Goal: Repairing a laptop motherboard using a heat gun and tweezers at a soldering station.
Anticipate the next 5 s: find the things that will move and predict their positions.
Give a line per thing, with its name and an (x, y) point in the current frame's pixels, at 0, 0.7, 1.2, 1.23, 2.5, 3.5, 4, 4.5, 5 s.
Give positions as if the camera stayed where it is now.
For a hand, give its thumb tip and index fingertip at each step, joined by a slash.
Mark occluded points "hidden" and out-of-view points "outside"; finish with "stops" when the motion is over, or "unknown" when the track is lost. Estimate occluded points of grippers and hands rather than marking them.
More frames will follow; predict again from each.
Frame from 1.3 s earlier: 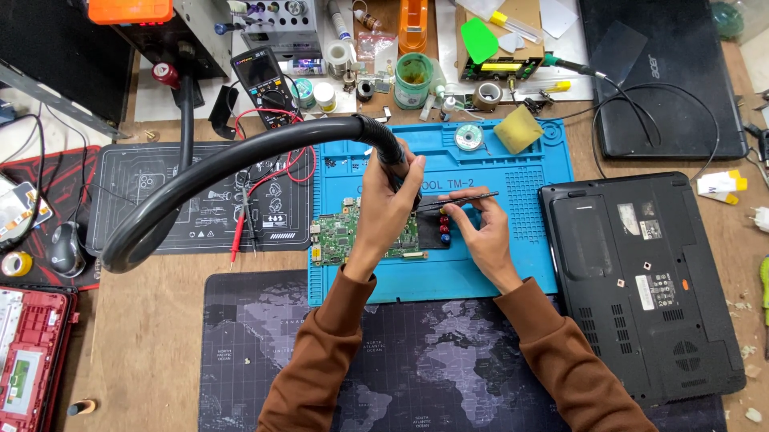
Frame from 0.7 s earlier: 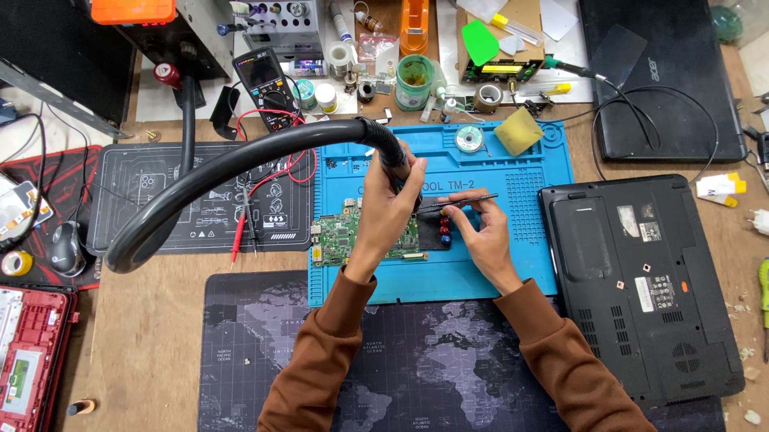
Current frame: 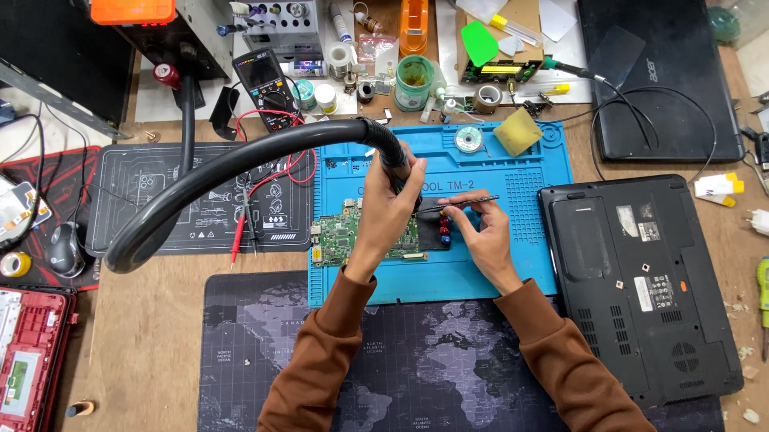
black heat gun with hose: (395, 167) (396, 170) (397, 169) (397, 169) (397, 168) (399, 169) (395, 165) (388, 169) (343, 158)
metal tweezers: (458, 204) (456, 205) (458, 206) (458, 206) (458, 207) (459, 207) (459, 205) (461, 201) (454, 152)
left hand: (423, 163)/(419, 170) (423, 164)/(419, 170) (424, 163)/(420, 169) (424, 163)/(420, 169) (424, 164)/(420, 170) (427, 163)/(423, 169) (423, 163)/(419, 168) (414, 167)/(409, 168) (364, 138)/(353, 143)
right hand: (447, 207)/(447, 201) (443, 210)/(445, 203) (445, 210)/(447, 204) (446, 210)/(447, 204) (446, 211)/(447, 204) (446, 210)/(449, 202) (445, 209)/(448, 204) (448, 204)/(451, 198) (441, 154)/(444, 147)

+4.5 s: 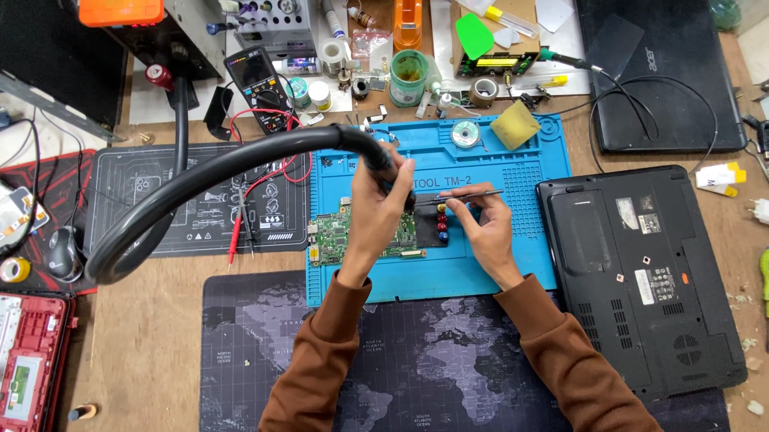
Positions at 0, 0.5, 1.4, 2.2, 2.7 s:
black heat gun with hose: (383, 167) (337, 157) (358, 131) (351, 135) (350, 134)
metal tweezers: (459, 197) (451, 148) (444, 148) stops
left hand: (410, 164)/(405, 165) (357, 136)/(347, 141) (377, 113)/(370, 119) (366, 116)/(359, 121) (366, 117)/(361, 122)
right hand: (446, 201)/(448, 194) (437, 150)/(440, 143) (430, 152)/(433, 147) stops

